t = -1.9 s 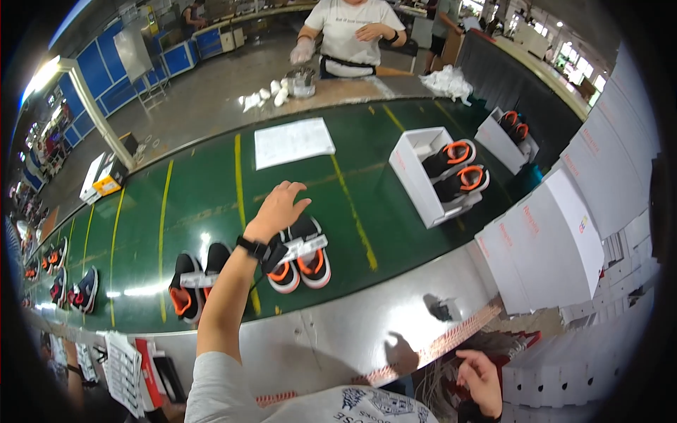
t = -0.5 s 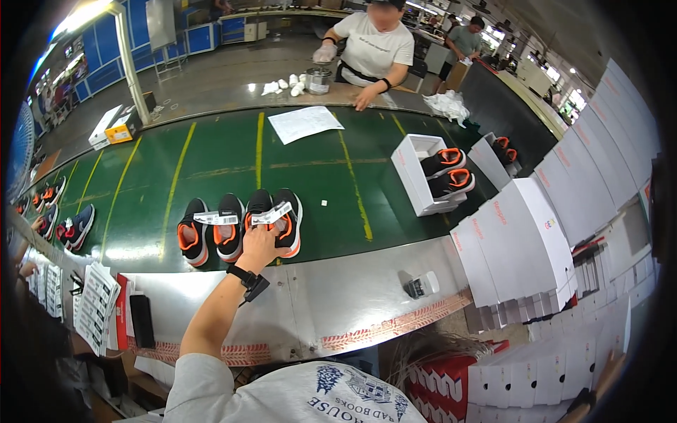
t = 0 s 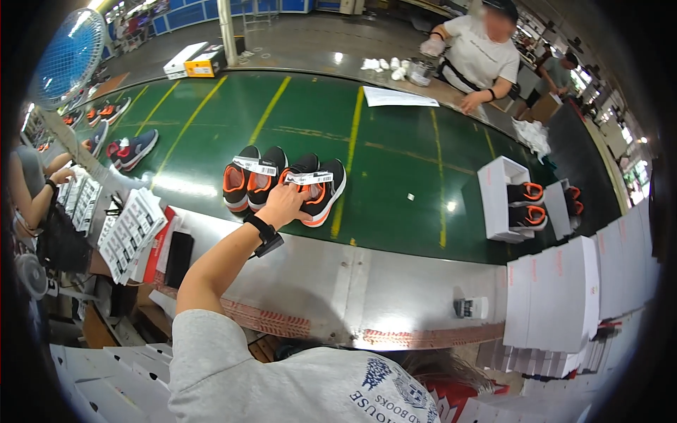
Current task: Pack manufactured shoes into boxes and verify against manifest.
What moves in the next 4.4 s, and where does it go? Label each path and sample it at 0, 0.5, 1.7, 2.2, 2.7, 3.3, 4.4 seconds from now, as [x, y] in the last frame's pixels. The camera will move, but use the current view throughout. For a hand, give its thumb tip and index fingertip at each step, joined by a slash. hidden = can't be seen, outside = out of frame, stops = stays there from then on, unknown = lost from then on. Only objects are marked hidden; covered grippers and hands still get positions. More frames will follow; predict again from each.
pair of black and orange sneakers: [315, 188] [251, 172] [276, 166] stops
pair of black and orange sneakers: [254, 178] [194, 169] [255, 178] stops
white barcode label: [309, 178] [223, 164] [349, 161] [336, 163] [346, 138] [394, 175] hidden
white barcode label: [255, 166] [193, 157] [236, 150] stops
white shoebox base: hidden [466, 256] [438, 224] stops
white GEOX shoebox lid: hidden [484, 197] [387, 181] stops
printed paper sheet: [400, 97] [400, 97] [400, 97] [400, 97] [447, 145] [468, 143] [189, 164]
left hand: [309, 220]/[303, 197] [244, 194]/[235, 185] [382, 192]/[395, 173] [369, 202]/[381, 182] [373, 195]/[381, 176] [380, 205]/[388, 183] [443, 209]/[453, 186]

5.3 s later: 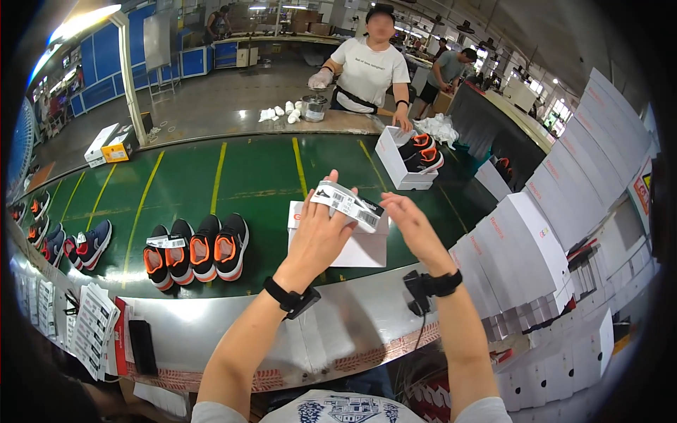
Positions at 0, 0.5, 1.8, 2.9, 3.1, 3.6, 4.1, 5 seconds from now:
white barcode label: [347, 205] [369, 206] [362, 227] [376, 225] [377, 224] [370, 222] [388, 231] [328, 245]
white shoebox base: [354, 249] [354, 249] [354, 249] [354, 249] [354, 249] [354, 249] [354, 249] [324, 207]
white GEOX shoebox lid: [344, 220] [344, 220] [344, 220] [344, 220] [344, 220] [344, 220] [344, 220] [412, 188]
left hand: [352, 225]/[358, 193] [352, 225]/[352, 209] [334, 221]/[335, 214] [347, 224]/[350, 216] [348, 223]/[353, 215] [351, 203]/[348, 175] [363, 209]/[358, 183] [312, 238]/[312, 225]
right hand: [386, 208]/[385, 204] [399, 209]/[410, 210] [392, 226]/[401, 223] [402, 227]/[412, 223] [404, 227]/[413, 223] [393, 220]/[394, 199] [417, 231]/[439, 204] [477, 256]/[460, 255]

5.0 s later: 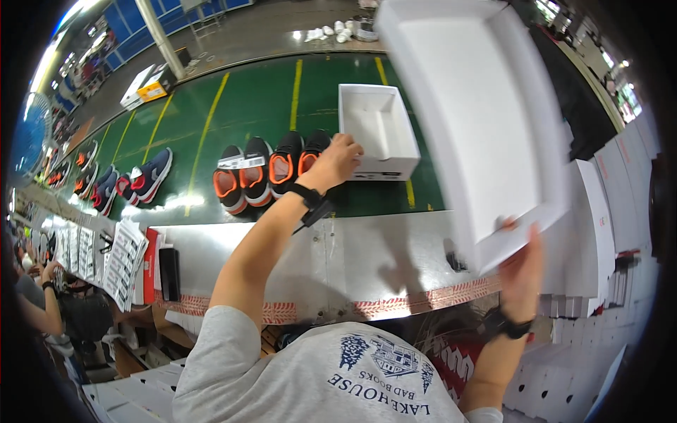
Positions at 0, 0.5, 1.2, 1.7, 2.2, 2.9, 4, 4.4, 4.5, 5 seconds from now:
pair of black and orange sneakers: [298, 161] [318, 161] [397, 120] [397, 119] [392, 113] [414, 138] [420, 107] stops
pair of black and orange sneakers: [242, 176] [242, 176] [242, 176] [242, 176] [242, 176] [242, 176] [291, 163] [287, 170] [289, 165] [218, 176]
white barcode label: [241, 163] [241, 163] [241, 163] [241, 163] [241, 163] [241, 163] [291, 154] [275, 155] [269, 151] [211, 168]
white shoebox base: [378, 132] [387, 133] [387, 133] [394, 140] [395, 146] [410, 142] [406, 108] stops
white GEOX shoebox lid: [478, 127] [403, 245] [405, 243] [405, 243] [405, 243] [406, 193] [422, 154] stops
small black and white stamp: [458, 259] [458, 259] [445, 256] [390, 295] [474, 252] stops
left hand: [361, 165]/[363, 151] [314, 174]/[308, 159] [410, 96]/[403, 107] [362, 160]/[356, 147] [364, 162]/[352, 154] [376, 192]/[368, 185] [300, 208]/[288, 185] [276, 188]/[271, 172] [271, 182]/[260, 166] [217, 203]/[213, 187]
right hand: [536, 228]/[518, 221] [428, 301]/[425, 300] [447, 268]/[453, 250] [400, 297]/[397, 288] [479, 261]/[498, 252] [416, 197]/[411, 195] [385, 179]/[393, 176] [544, 295]/[547, 284] [593, 389]/[599, 386] unknown

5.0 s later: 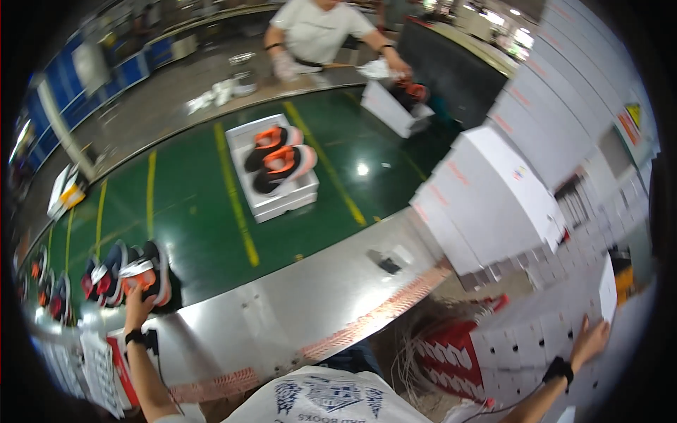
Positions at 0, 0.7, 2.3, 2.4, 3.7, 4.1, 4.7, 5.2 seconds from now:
pair of black and orange sneakers: [146, 275] [150, 276] [150, 276] [150, 276] [150, 276] [150, 276] [150, 276] [183, 258]
white barcode label: hidden [144, 256] [237, 261] [236, 261] [244, 279] [255, 280] [247, 258] [244, 246]
white barcode label: [136, 270] [137, 261] [213, 267] [213, 267] [233, 284] [247, 284] [245, 259] [244, 246]
white shoebox base: [587, 301] [288, 254] [247, 265] [247, 265] [250, 278] [258, 275] [234, 227] [225, 214]
white GEOX shoebox lid: [607, 289] [291, 207] [225, 226] [225, 226] [237, 237] [239, 226] [345, 106] [318, 270]
left hand: [155, 299]/[146, 285] [135, 255]/[133, 254] [215, 274]/[212, 267] [215, 274]/[212, 267] [199, 230]/[178, 209] [246, 260]/[203, 225] [231, 250]/[222, 240] [200, 287]/[187, 270]
right hand: [593, 321]/[606, 320] [358, 244]/[365, 220] [279, 259]/[289, 241] [279, 258]/[289, 241] [265, 246]/[243, 210] [271, 235]/[251, 199] [397, 193]/[420, 164] [350, 328]/[349, 319]

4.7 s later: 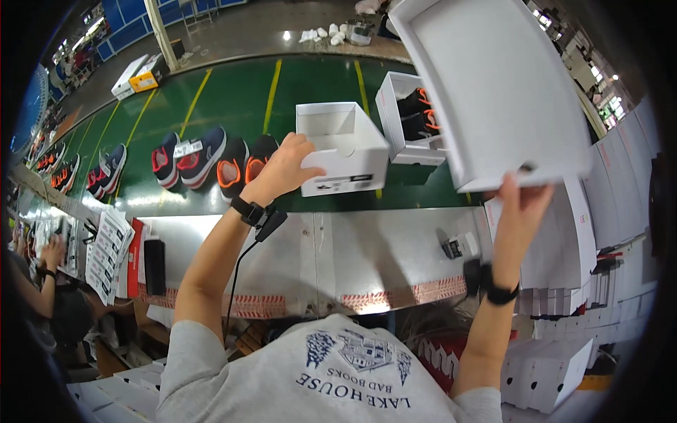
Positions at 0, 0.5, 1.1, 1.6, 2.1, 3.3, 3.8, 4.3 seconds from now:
pair of black and orange sneakers: [246, 165] [256, 167] [293, 88] [341, 124] [344, 127] [371, 127] [348, 95] [374, 89]
white shoebox base: [341, 150] [339, 134] [339, 134] [339, 134] [344, 148] [363, 134] [341, 105] [363, 96]
white GEOX shoebox lid: [489, 90] [394, 224] [396, 234] [396, 234] [396, 234] [365, 183] [344, 142] [364, 134]
white shoebox base: hidden hidden hidden hidden hidden hidden [576, 335] [560, 353]
white GEOX shoebox lid: hidden hidden hidden hidden hidden hidden [593, 339] [579, 359]
small black and white stamp: [459, 246] [459, 246] [459, 246] [388, 260] [369, 275] [451, 246] stops
left hand: [319, 173]/[312, 161] [259, 202]/[252, 181] [281, 71]/[289, 85] [342, 104]/[340, 110] [316, 178]/[309, 166] [336, 184]/[328, 176] [303, 138]/[297, 128] [312, 144]/[308, 120]
right hand: [507, 177]/[526, 164] [394, 292]/[395, 283] [460, 250]/[479, 237] [405, 270]/[407, 255] [387, 277]/[389, 269] [380, 186]/[374, 182] [470, 250]/[470, 236] [545, 385]/[555, 387]

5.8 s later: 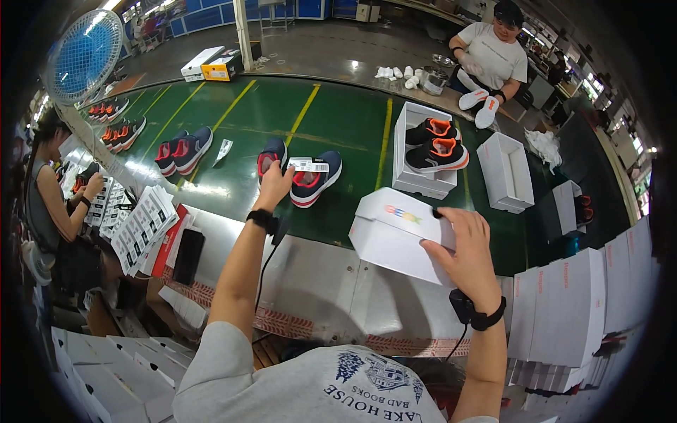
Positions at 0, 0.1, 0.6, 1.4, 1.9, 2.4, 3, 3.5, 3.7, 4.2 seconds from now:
white barcode label: [308, 165] [305, 167] [378, 179] [410, 230] [414, 232] [417, 230] [414, 225] [408, 277] [417, 307] [395, 226]
white shoebox base: [400, 252] [383, 253] [395, 228] [419, 233] [419, 233] [419, 233] [419, 233] [410, 276] [422, 268] [406, 195]
white GEOX shoebox lid: [407, 213] [390, 217] [413, 190] [430, 192] [430, 192] [430, 192] [430, 192] [416, 225] [464, 201] [500, 200]
left hand: [290, 167]/[275, 157] [296, 165]/[280, 160] [344, 162]/[339, 150] [373, 211]/[379, 203] [379, 215]/[384, 207] [396, 228]/[405, 198] [372, 198]/[349, 159] [403, 230]/[376, 174] [393, 292]/[388, 254] [378, 212]/[367, 195]
right hand: [430, 245]/[444, 217] [421, 246]/[430, 214] [439, 224]/[445, 197] [432, 249]/[449, 245] [438, 249]/[455, 246] [453, 228]/[454, 216] [439, 218]/[450, 187] [433, 244]/[448, 208] [479, 233]/[499, 206] [548, 298]/[545, 283]

